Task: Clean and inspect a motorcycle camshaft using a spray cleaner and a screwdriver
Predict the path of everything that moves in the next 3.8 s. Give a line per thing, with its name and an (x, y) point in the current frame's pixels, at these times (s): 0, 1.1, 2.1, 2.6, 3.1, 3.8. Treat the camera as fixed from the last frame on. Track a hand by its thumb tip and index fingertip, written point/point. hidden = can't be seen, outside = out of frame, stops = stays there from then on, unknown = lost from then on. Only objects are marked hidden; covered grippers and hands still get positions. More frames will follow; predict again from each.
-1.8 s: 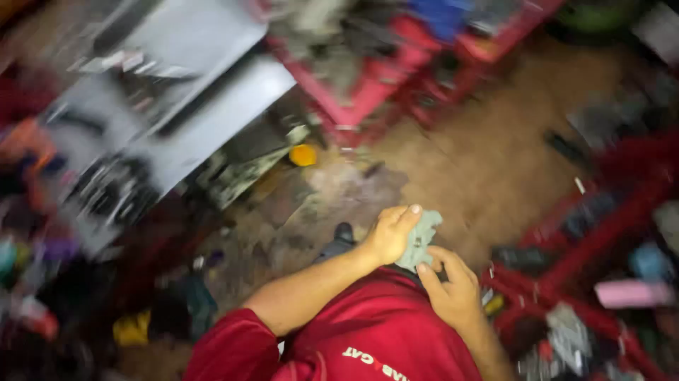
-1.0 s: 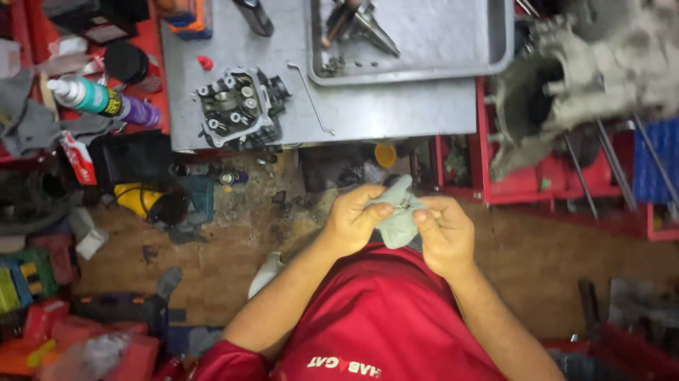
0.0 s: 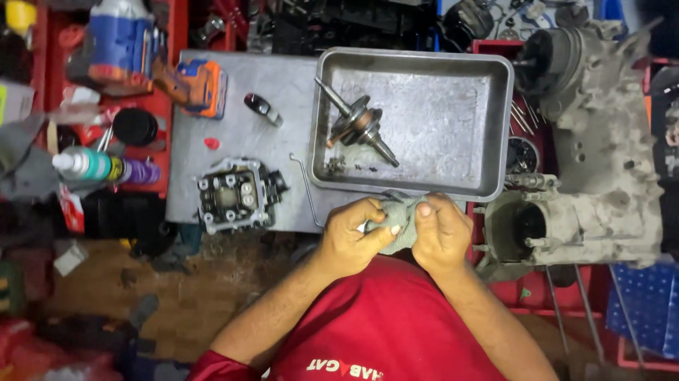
grey-green cleaning rag: (399, 222) (369, 207) (371, 211) (362, 210) (365, 173) (368, 175)
small metal rocker arm: hidden (376, 186) (373, 195) (365, 190) (376, 166) hidden
left hand: (395, 227)/(382, 225) (364, 190)/(364, 193) (352, 203)/(361, 184) (349, 206)/(356, 195) (353, 178)/(361, 169) (435, 92)/(432, 73)
right hand: (427, 203)/(417, 211) (393, 200)/(390, 206) (397, 201)/(396, 200) (376, 200)/(376, 199) (380, 171)/(391, 173) (603, 174)/(614, 161)

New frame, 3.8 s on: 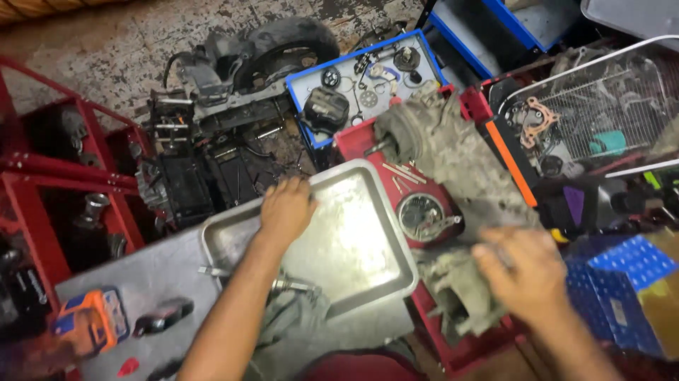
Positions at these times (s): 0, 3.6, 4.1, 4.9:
steel camshaft: hidden hidden (383, 73) (330, 378)
left hand: (317, 202)/(307, 186) (401, 92)/(401, 94) (381, 78)/(377, 81) outside/(316, 367)
right hand: (475, 252)/(478, 234) (540, 259)/(542, 247) (437, 209)/(454, 163) outside/(334, 355)

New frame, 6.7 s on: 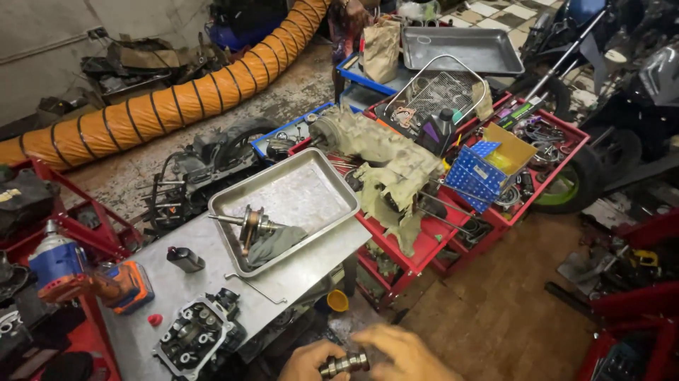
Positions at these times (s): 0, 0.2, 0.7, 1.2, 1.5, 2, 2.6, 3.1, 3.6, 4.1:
steel camshaft: (344, 365) (363, 357) (393, 345) (408, 333) (400, 333) (378, 325) (350, 329) (323, 336) (320, 325) (336, 317)
left hand: (348, 374)/(342, 363) (366, 371)/(356, 344) (371, 349)/(374, 349) (398, 347)/(394, 324) (396, 338)/(397, 325) (372, 327)/(374, 318) (346, 326)/(351, 323) (317, 340)/(322, 328) (312, 329)/(322, 315) (338, 324)/(342, 302)
right hand: (367, 370)/(355, 337) (369, 368)/(366, 352) (402, 360)/(399, 335) (416, 350)/(415, 329) (409, 348)/(406, 325) (424, 327)/(398, 319) (390, 326)/(373, 321) (345, 348)/(343, 320) (338, 337)/(341, 316) (350, 333)/(355, 309)

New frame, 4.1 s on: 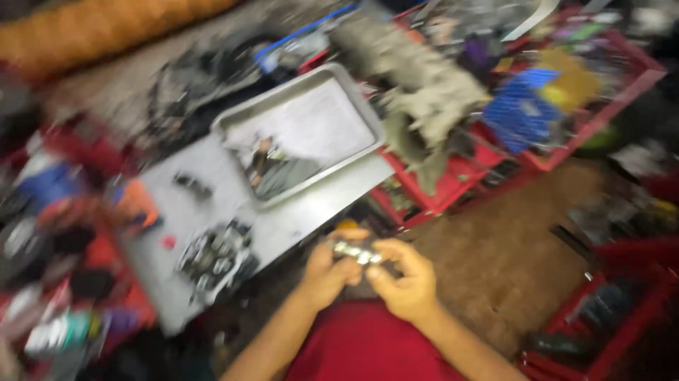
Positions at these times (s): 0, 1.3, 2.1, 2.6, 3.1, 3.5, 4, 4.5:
steel camshaft: (358, 253) (320, 288) outside outside (162, 336) (200, 290) (234, 301) outside
left hand: (359, 260)/(363, 239) (318, 273)/(321, 271) (115, 377)/(130, 375) outside/(156, 359) (135, 322)/(172, 312) (186, 283)/(218, 279) (205, 294)/(236, 279) outside/(169, 355)
right hand: (372, 270)/(378, 247) (414, 291)/(405, 276) (213, 367)/(205, 339) outside (227, 308)/(227, 291) (287, 289)/(281, 274) (298, 296)/(287, 288) outside/(178, 378)

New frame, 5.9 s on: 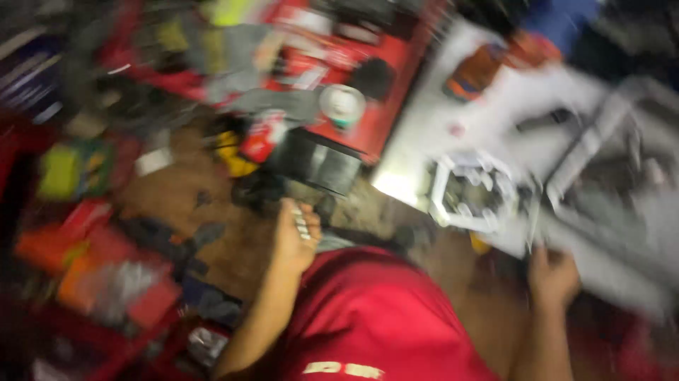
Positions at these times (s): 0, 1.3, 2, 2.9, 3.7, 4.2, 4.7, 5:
steel camshaft: (300, 222) (222, 147) (223, 190) (203, 183) (205, 178) (197, 181) (190, 192) (172, 208)
teal and purple spray can: (342, 108) (270, 205) (229, 244) (223, 237) (227, 228) (222, 239) (223, 246) (227, 258)
left hand: (284, 197)/(301, 205) (197, 126)/(223, 125) (197, 176)/(220, 170) (187, 168)/(195, 163) (223, 184)/(201, 161) (209, 183)/(193, 166) (195, 198)/(182, 182) (175, 211)/(162, 193)
right hand: (535, 240)/(540, 252) (258, 220)/(258, 192) (222, 261)/(207, 229) (222, 255)/(201, 227) (226, 246)/(204, 218) (217, 256)/(198, 229) (225, 262)/(198, 237) (230, 276)/(203, 252)

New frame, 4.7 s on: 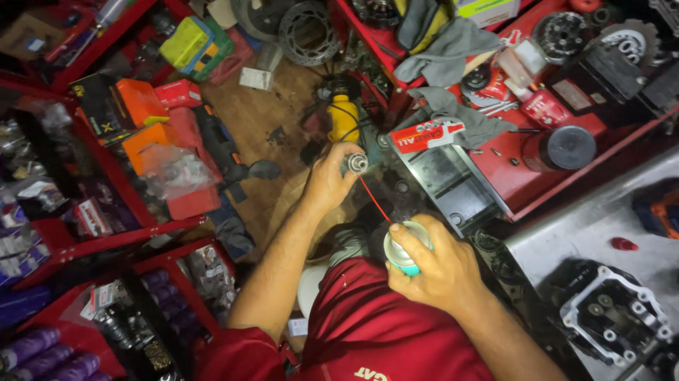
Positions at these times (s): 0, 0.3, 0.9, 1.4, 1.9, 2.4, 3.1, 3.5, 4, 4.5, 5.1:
steel camshaft: (356, 163) (344, 172) (320, 172) (321, 174) (316, 176) (321, 177) (319, 173) (315, 169) (322, 156) (367, 158) (442, 198)
teal and purple spray can: (407, 249) (409, 263) (375, 246) (367, 246) (364, 247) (373, 253) (387, 251) (521, 185) (550, 189) (556, 192) (556, 192)
left hand: (355, 170)/(358, 151) (345, 176)/(345, 154) (319, 181)/(314, 162) (321, 181)/(320, 158) (322, 181)/(313, 161) (331, 182)/(325, 164) (328, 179)/(311, 161) (323, 179)/(302, 149) (331, 166)/(324, 142) (371, 165)/(368, 144) (434, 201)/(468, 163)
right hand: (391, 260)/(395, 229) (389, 276)/(396, 246) (363, 261)/(357, 230) (346, 256)/(348, 228) (356, 258)/(344, 231) (367, 266)/(352, 237) (381, 263)/(369, 232) (481, 195)/(543, 170) (527, 185)/(604, 176) (499, 193)/(533, 185) (438, 228)/(453, 233)

